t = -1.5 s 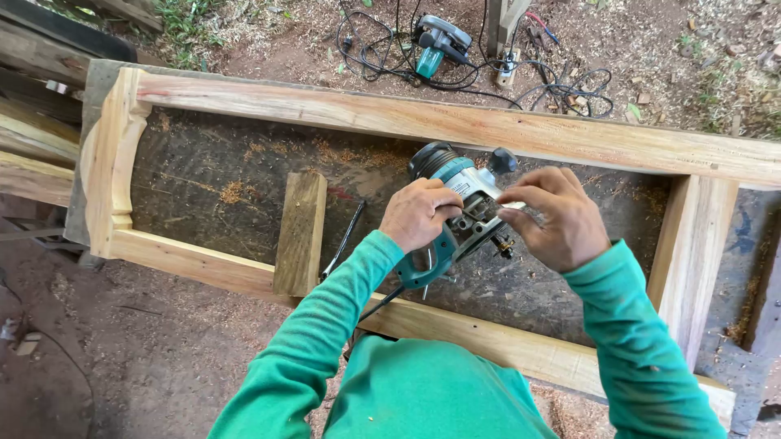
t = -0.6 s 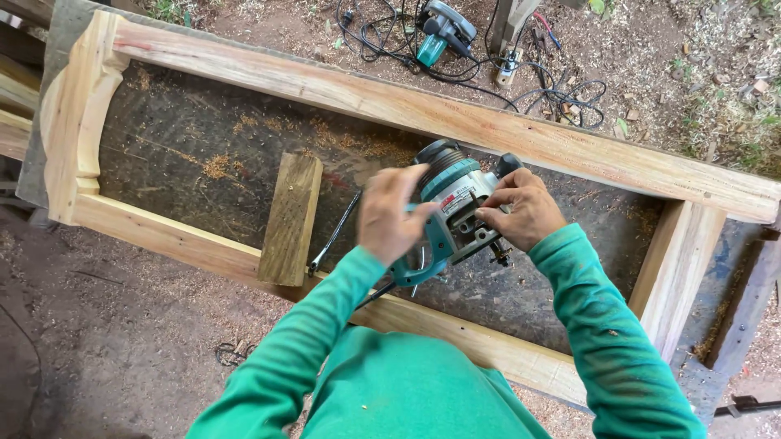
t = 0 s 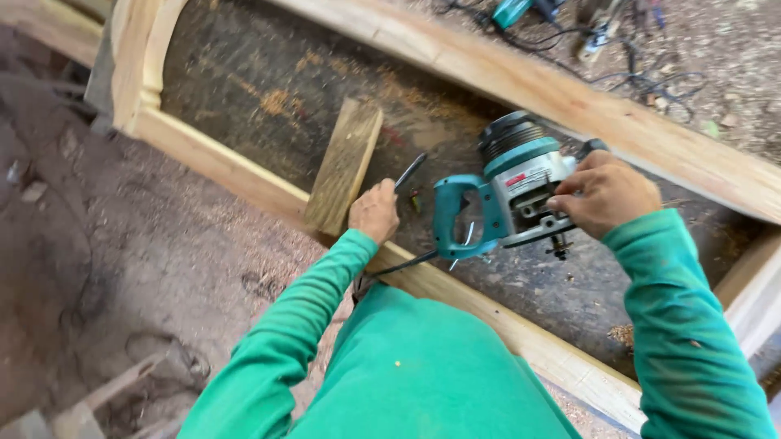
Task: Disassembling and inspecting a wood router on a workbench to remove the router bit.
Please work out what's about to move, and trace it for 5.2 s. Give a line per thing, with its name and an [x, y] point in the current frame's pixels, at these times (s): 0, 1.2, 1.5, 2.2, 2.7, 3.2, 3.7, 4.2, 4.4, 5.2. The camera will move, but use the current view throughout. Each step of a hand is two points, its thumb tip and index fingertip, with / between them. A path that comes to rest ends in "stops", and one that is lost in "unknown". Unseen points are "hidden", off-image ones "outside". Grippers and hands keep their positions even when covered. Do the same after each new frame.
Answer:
teal and silver wood router: [525, 185] [534, 171] [531, 174] [541, 187] [542, 186] [544, 185] [544, 184] [543, 187] [540, 191] [536, 189]
adjustable metal wrench: [399, 183] [398, 187] [398, 187] [482, 185] [511, 182] [503, 171] [503, 167] [506, 171] [500, 135] [529, 201]
left hand: [392, 199]/[387, 195] [428, 246]/[407, 237] [408, 236]/[393, 232] [476, 216]/[479, 188] [511, 198]/[541, 154] [508, 190]/[514, 131] [505, 183]/[513, 131] [508, 191]/[521, 142] [493, 169]/[498, 128] [501, 231]/[536, 189]
right hand: [555, 201]/[559, 196] [558, 196]/[560, 190] [557, 197]/[562, 190] [565, 214]/[566, 209] [561, 214]/[564, 209] [561, 210]/[564, 205] [561, 212]/[566, 206] [562, 216]/[566, 209] [561, 219]/[566, 213] [559, 222]/[564, 213]

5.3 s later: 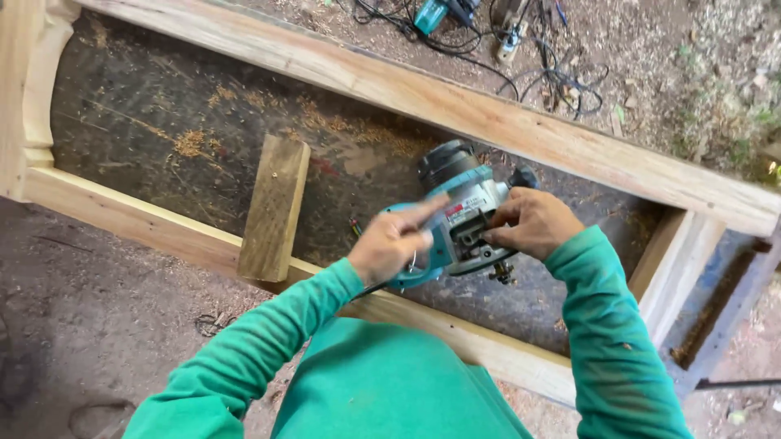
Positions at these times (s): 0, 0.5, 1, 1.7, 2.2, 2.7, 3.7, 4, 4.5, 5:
teal and silver wood router: [464, 207] [462, 210] [456, 202] [458, 201] [465, 210] [477, 204] [477, 204] [477, 204] [482, 212] [476, 230]
adjustable metal wrench: [431, 219] [433, 214] [439, 211] [447, 232] [400, 195] [384, 198] [361, 202] stops
thin metal locking pin: [483, 218] hidden hidden hidden hidden hidden hidden [336, 161] stops
black and yellow router bit: [503, 272] [503, 272] [503, 272] [503, 272] [503, 272] [509, 269] [518, 288] [513, 291] [503, 297] [503, 297]
left hand: [427, 243]/[444, 204] [427, 241]/[442, 197] [418, 245]/[439, 208] [434, 262]/[455, 223] [398, 226]/[401, 179] [427, 212]/[430, 188] [358, 184]/[356, 180] [453, 276]/[446, 258] [472, 274]/[448, 232] [429, 272]/[416, 249]
right hand: [487, 240]/[492, 231] [486, 242]/[488, 236] [487, 239]/[489, 234] [491, 241]/[489, 236] [501, 230]/[497, 226] [529, 273]/[527, 261] [508, 293]/[521, 279] [511, 290]/[536, 270] [517, 223]/[514, 217] [529, 261]/[528, 256]

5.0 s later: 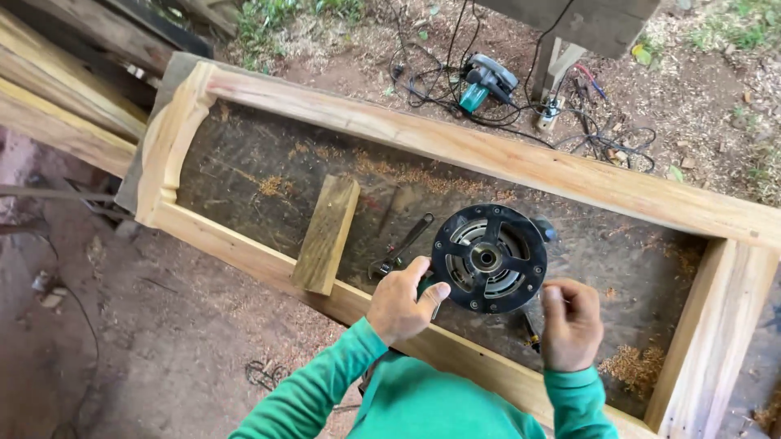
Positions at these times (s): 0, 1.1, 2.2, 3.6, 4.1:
left hand: [443, 289]/[434, 271] [480, 261]/[475, 260] [492, 266]/[483, 264] [457, 302]/[452, 220] [453, 297]/[448, 211]
right hand: [549, 292]/[549, 288] [478, 266]/[507, 239] [478, 265]/[493, 241] [541, 257]/[527, 233] [538, 223]/[522, 205]

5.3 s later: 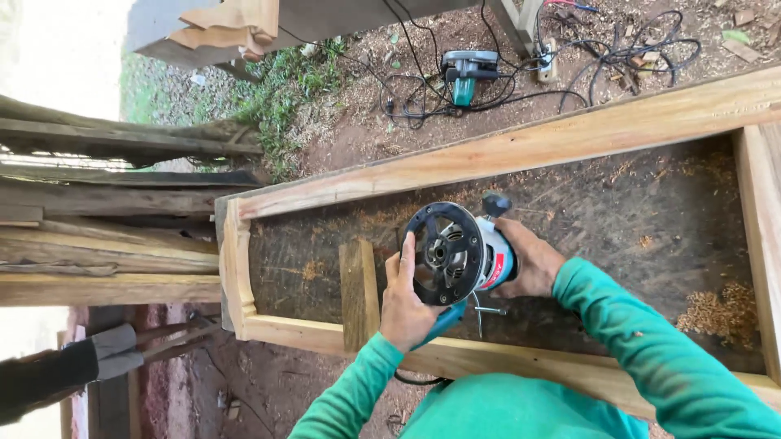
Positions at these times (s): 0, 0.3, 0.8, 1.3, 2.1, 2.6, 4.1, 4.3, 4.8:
left hand: [455, 299]/[409, 231] [455, 294]/[404, 226] [454, 295]/[399, 230] [454, 288]/[395, 227] [462, 292]/[406, 225] [466, 308]/[428, 226] [464, 258]/[456, 248] stops
right hand: [493, 300]/[490, 221] [469, 288]/[497, 223] [482, 302]/[486, 219] [587, 193]/[567, 241] [472, 204]/[464, 156] [504, 212]/[493, 194] [467, 269]/[486, 217] [467, 278]/[487, 221] [465, 277]/[485, 224]

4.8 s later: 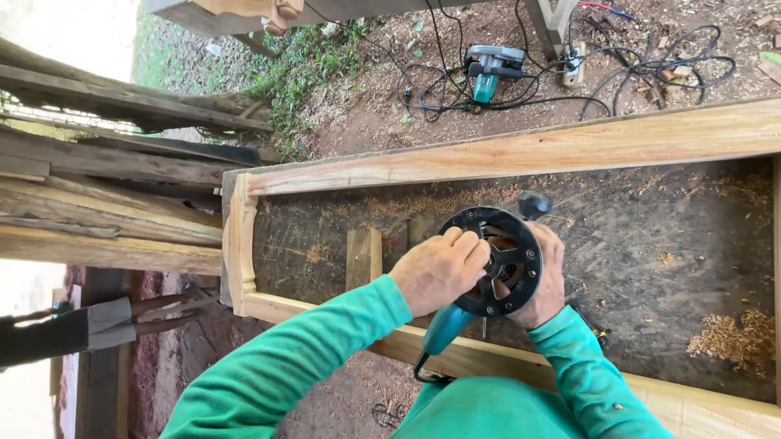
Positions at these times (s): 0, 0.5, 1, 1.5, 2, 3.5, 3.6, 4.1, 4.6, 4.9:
teal and silver wood router: [489, 262] [489, 263] [485, 262] [487, 265] [485, 264] [487, 264] [485, 261] [484, 281] [484, 265] [484, 265]
left hand: [487, 263]/[475, 252] [483, 266]/[479, 252] [484, 271]/[475, 254] [474, 263]/[462, 249] [483, 267]/[468, 258] [474, 271]/[473, 243] [466, 309]/[431, 267] [468, 355]/[464, 331] [446, 328]/[451, 306] [452, 328]/[447, 309]
right hand: [482, 280]/[508, 228] [483, 272]/[505, 231] [485, 273]/[506, 226] [482, 272]/[505, 226] [481, 270]/[504, 227] [490, 275]/[506, 230] [508, 284]/[509, 243] [507, 215]/[506, 220] [525, 312]/[523, 229] [511, 311]/[525, 240]

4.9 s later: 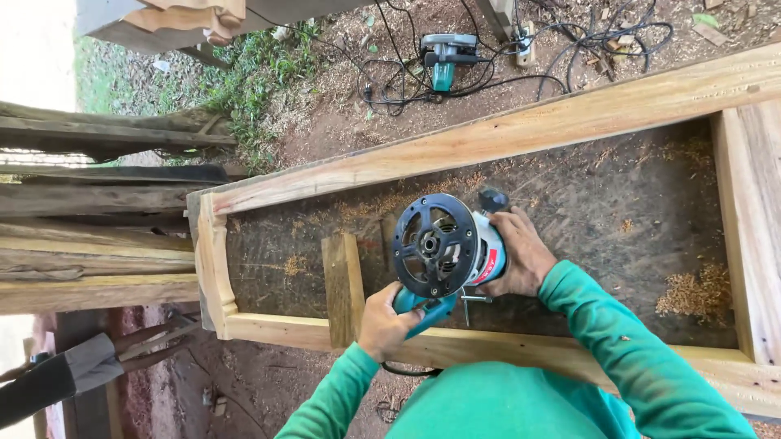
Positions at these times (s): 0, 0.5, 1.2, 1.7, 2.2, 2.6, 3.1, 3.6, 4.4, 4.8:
teal and silver wood router: [451, 249] [446, 241] [444, 246] [432, 241] [461, 259] [467, 253] stops
left hand: [427, 314]/[420, 296] [424, 308]/[418, 294] [422, 316]/[422, 298] [416, 314]/[413, 309] [438, 322]/[430, 307] [449, 302]/[423, 260] [467, 258]/[452, 233] [459, 261]/[459, 238] [474, 255]/[459, 234] [468, 261]/[464, 229]
right hand: [483, 290]/[488, 219] [470, 286]/[483, 210] [495, 280]/[513, 270] [573, 231]/[546, 253] [456, 209]/[449, 206] [467, 201]/[459, 204] [466, 193]/[462, 201] [470, 198]/[465, 203] [471, 196]/[464, 200] [501, 299]/[507, 293]

